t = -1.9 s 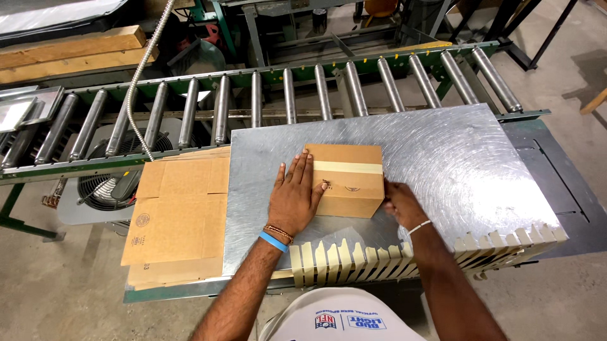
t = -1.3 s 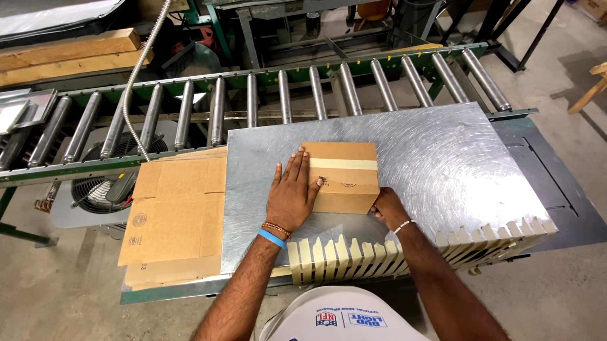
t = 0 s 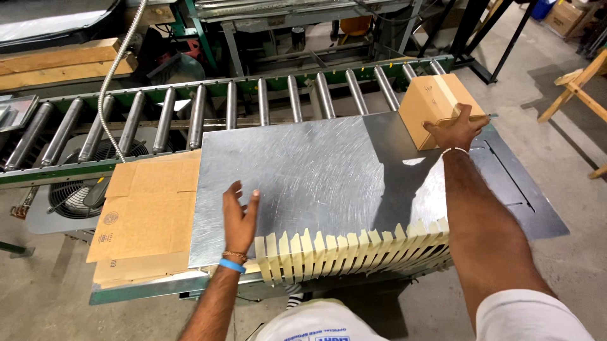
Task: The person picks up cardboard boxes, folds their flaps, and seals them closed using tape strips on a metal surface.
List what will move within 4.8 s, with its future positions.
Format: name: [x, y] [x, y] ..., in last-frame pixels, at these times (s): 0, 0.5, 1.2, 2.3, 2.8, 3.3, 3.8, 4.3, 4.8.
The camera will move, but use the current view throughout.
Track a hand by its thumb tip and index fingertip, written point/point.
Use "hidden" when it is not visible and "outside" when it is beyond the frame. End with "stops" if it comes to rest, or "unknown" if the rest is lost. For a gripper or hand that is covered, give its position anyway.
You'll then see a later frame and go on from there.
cardboard box with round stamp: [147, 208] [147, 208] [147, 208] [158, 200] [184, 235] [278, 190] [308, 174] [310, 169] [306, 168]
left hand: [258, 193]/[239, 183] [226, 205]/[206, 195] [208, 220]/[179, 206] [101, 222]/[102, 225] [103, 228]/[109, 224] [144, 201]/[168, 194] [239, 182]/[224, 154] [274, 143]/[264, 139] [282, 144]/[271, 124]
right hand: [424, 125]/[457, 109] [381, 129]/[436, 98] [238, 244]/[251, 189] [218, 218]/[233, 193] [214, 206]/[241, 156] [303, 199]/[305, 189] [341, 209]/[343, 177] [345, 164]/[343, 138] [326, 157]/[326, 139]

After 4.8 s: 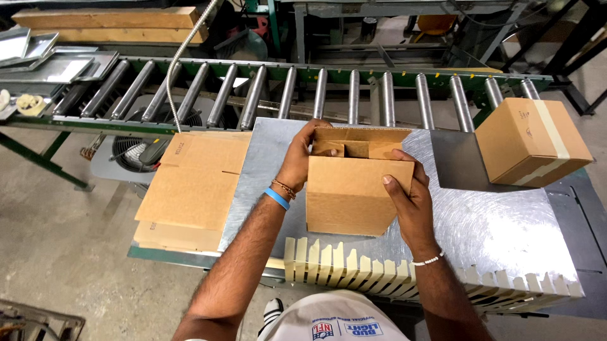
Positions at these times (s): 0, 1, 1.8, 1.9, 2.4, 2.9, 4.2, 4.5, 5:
strip of masking tape: [289, 259] [289, 259] [289, 259] [289, 259] [289, 259] [294, 265] [270, 324] [290, 296] [340, 208]
left hand: [337, 150]/[331, 126] [341, 179]/[347, 152] [326, 163]/[323, 144] [294, 167]/[292, 160] [289, 248]/[287, 232] [292, 238]/[290, 234] [272, 308]/[274, 308] [308, 262]/[298, 243] [366, 175]/[375, 153]
right hand: [386, 177]/[389, 156] [378, 184]/[371, 157] [371, 178]/[367, 151] [370, 177]/[366, 152] [372, 177]/[369, 150] [372, 179]/[369, 153] [375, 180]/[368, 164] [374, 179]/[359, 164] [380, 158]/[364, 154]

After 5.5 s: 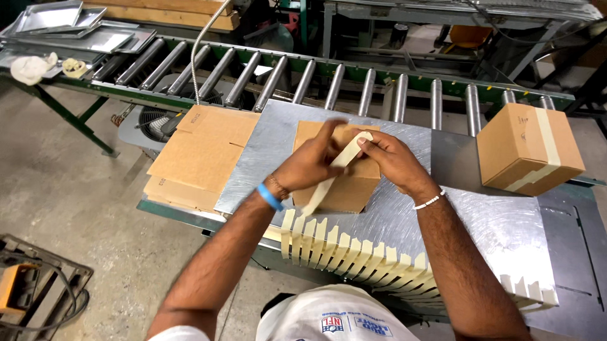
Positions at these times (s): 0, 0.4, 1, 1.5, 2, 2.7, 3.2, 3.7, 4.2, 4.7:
strip of masking tape: [334, 171] [324, 158] [341, 122] [340, 131] [333, 138] [339, 142] [339, 141] [333, 134] [343, 116] [347, 134]
left hand: [347, 173]/[351, 127] [288, 180]/[289, 173] [326, 157]/[329, 145] [314, 156]/[321, 138] [296, 145]/[294, 139] [299, 152]/[296, 154] [295, 143]/[298, 147] [307, 153]/[308, 127] [312, 162]/[315, 140] [310, 162]/[313, 140]
right hand: [361, 141]/[352, 143] [371, 135]/[360, 140] [368, 147]/[391, 132] [368, 148]/[398, 132] [366, 148]/[397, 132] [366, 146]/[396, 129] [363, 148]/[395, 130] [370, 149]/[400, 133] [405, 118]/[411, 123] [425, 142]/[427, 145]

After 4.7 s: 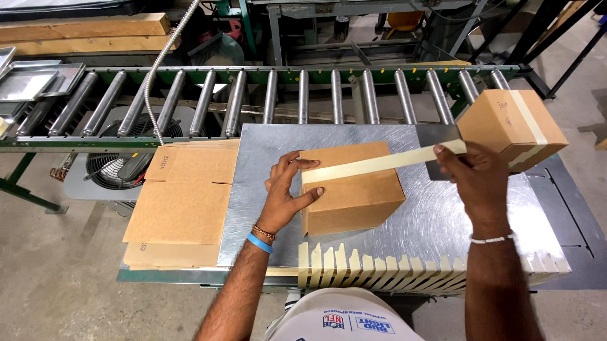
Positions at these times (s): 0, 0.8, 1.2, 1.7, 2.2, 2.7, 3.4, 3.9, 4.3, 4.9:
cardboard box with round stamp: [350, 187] [351, 186] [349, 185] [350, 185] [351, 182] [348, 185] [348, 186] [349, 148] [341, 180] [338, 177]
strip of masking tape: [375, 165] [353, 173] [350, 172] [350, 171] [350, 170] [350, 173] [350, 172] hidden hidden hidden
left hand: [321, 192]/[318, 166] [324, 192]/[316, 166] [321, 192]/[314, 166] [325, 191]/[316, 163] [337, 211]/[332, 175] [347, 220]/[327, 178] [351, 212]/[305, 171] [260, 187]/[287, 184] [311, 196]/[291, 185] [301, 177]/[290, 174]
right hand: [437, 148]/[437, 150] [392, 180]/[387, 184] [390, 187]/[380, 186] [414, 170]/[406, 175] [340, 201]/[331, 176] [391, 180]/[394, 174] [387, 181]/[394, 152] [411, 191]/[414, 156] [384, 191]/[391, 181] [379, 181]/[382, 159]

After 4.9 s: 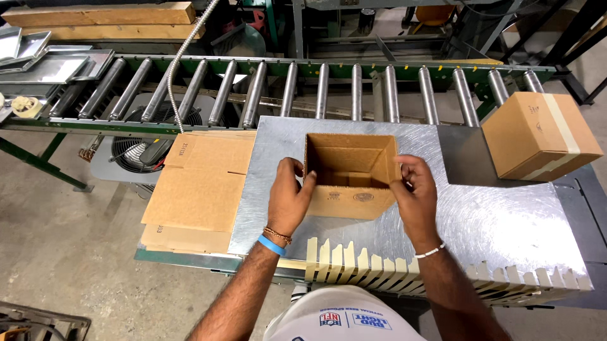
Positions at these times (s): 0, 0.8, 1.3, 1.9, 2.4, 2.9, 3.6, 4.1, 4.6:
strip of masking tape: [311, 259] [311, 259] [311, 259] [311, 259] [309, 263] [311, 277] outside [374, 197] [338, 165]
left hand: [312, 172]/[302, 169] [330, 175]/[306, 136] [328, 179]/[324, 158] [311, 247]/[314, 231] [311, 235]/[310, 232] [308, 287]/[303, 274] [286, 329]/[301, 317] [348, 173]/[342, 164] [299, 151]/[291, 149]
right hand: [392, 182]/[397, 160] [357, 178]/[377, 140] [359, 175]/[355, 157] [360, 174]/[353, 154] [360, 173]/[353, 152] [363, 173]/[354, 154] [366, 170]/[349, 154] [367, 144]/[345, 161] [350, 177]/[360, 180]

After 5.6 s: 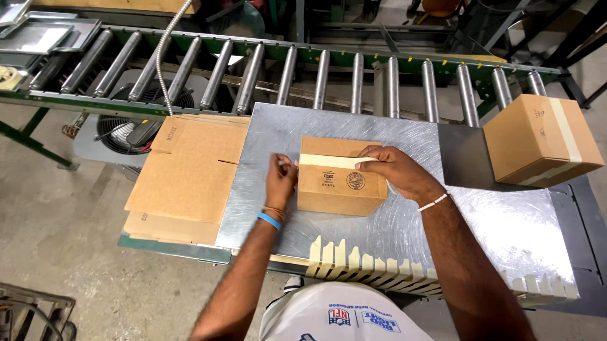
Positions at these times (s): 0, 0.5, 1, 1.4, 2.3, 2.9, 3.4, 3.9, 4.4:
strip of masking tape: [337, 162] [341, 163] [346, 163] [350, 167] [349, 169] [350, 169] [349, 169] [351, 170] [355, 170]
left hand: [293, 165]/[289, 163] [315, 180]/[302, 155] [316, 181]/[310, 152] [316, 181]/[311, 149] [383, 203]/[373, 167] [330, 186]/[311, 156] [329, 185]/[308, 155] [328, 185]/[312, 154] [323, 178]/[320, 146]
right hand: [354, 169]/[360, 175] [356, 172]/[357, 178] [377, 167]/[387, 176] [384, 171]/[393, 181] [378, 174]/[388, 185] [379, 172]/[379, 185] [380, 191]/[372, 192] [390, 194]/[384, 166] [363, 230]/[397, 161]

